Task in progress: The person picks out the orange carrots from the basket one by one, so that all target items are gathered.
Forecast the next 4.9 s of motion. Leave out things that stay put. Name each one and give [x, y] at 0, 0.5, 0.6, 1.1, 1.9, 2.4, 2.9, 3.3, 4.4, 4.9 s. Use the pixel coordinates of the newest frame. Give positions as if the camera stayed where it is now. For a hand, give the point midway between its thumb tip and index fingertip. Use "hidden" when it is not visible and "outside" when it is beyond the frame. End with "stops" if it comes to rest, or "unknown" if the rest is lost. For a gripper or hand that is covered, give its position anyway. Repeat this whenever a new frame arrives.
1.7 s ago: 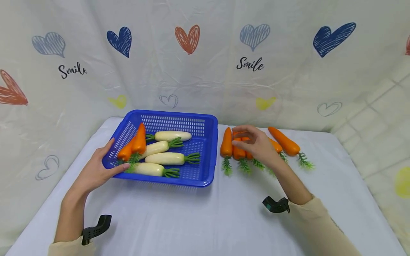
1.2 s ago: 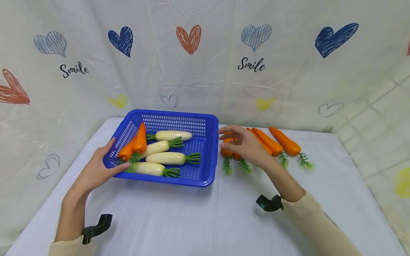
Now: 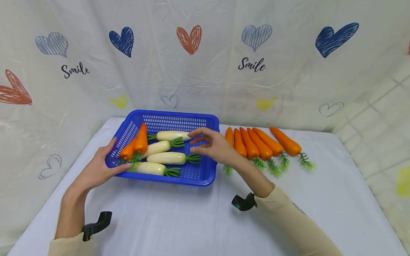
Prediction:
orange carrot: [141, 140] [141, 140] [141, 140] [141, 140] [141, 140] [141, 140] [141, 140] [143, 139] [148, 141] [157, 149]
right hand: [195, 143] [182, 146] [179, 146] [166, 146] [152, 147] [143, 151] [139, 155] [137, 161] [156, 154] [171, 150]

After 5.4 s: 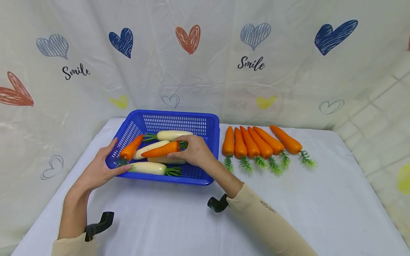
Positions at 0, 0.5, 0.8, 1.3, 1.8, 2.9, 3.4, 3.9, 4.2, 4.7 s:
orange carrot: [162, 150] [169, 138] [175, 135] [185, 130] [202, 122] [235, 116] [244, 116] [255, 119] [261, 121] [271, 123]
right hand: [176, 149] [183, 139] [189, 133] [201, 134] [216, 129] [245, 123] [256, 124] [267, 127] [274, 128] [285, 130]

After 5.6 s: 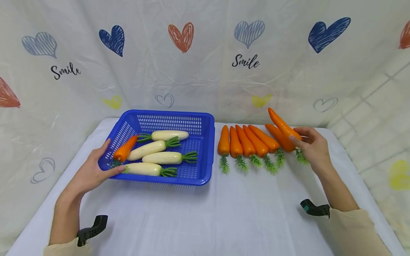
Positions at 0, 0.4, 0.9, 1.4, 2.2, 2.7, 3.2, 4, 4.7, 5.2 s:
orange carrot: [283, 126] [290, 128] [295, 130] [293, 135] [291, 135] [292, 139] stops
right hand: [298, 133] [304, 133] [308, 137] [307, 141] [306, 142] [307, 134] [292, 128] [260, 128] [236, 129] [221, 133]

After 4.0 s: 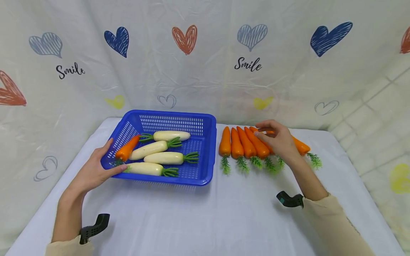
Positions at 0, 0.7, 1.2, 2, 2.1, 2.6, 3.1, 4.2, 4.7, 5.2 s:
right hand: [261, 129] [238, 130] [222, 134] [202, 139] [199, 140] [187, 141] [183, 141] [153, 149] [146, 152] [135, 152]

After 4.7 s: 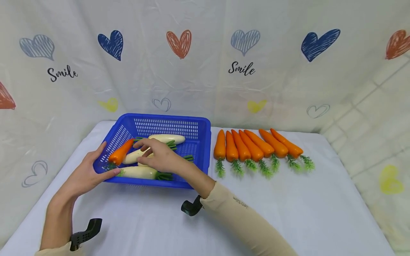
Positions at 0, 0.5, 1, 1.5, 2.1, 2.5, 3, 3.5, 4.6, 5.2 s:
orange carrot: [121, 151] [121, 151] [121, 151] [122, 150] [122, 149] [122, 149] [123, 147] [125, 148] [150, 145] [158, 143]
right hand: [139, 155] [128, 156] [125, 155] [119, 157] [117, 161] [121, 165] [124, 163] [125, 162] [159, 151] [167, 146]

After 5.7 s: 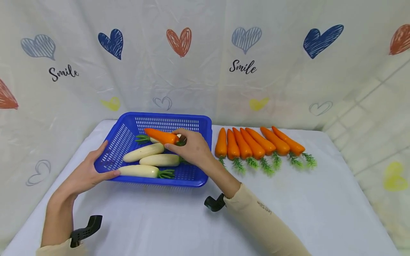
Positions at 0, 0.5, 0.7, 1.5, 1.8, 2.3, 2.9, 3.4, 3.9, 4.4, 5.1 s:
orange carrot: [162, 136] [172, 130] [175, 127] [201, 124] [213, 120] [235, 118] [252, 120] [263, 127] [275, 129] [290, 129] [301, 135]
right hand: [174, 141] [185, 135] [189, 133] [216, 129] [227, 126] [249, 126] [267, 128] [278, 134] [291, 136] [306, 138] [315, 143]

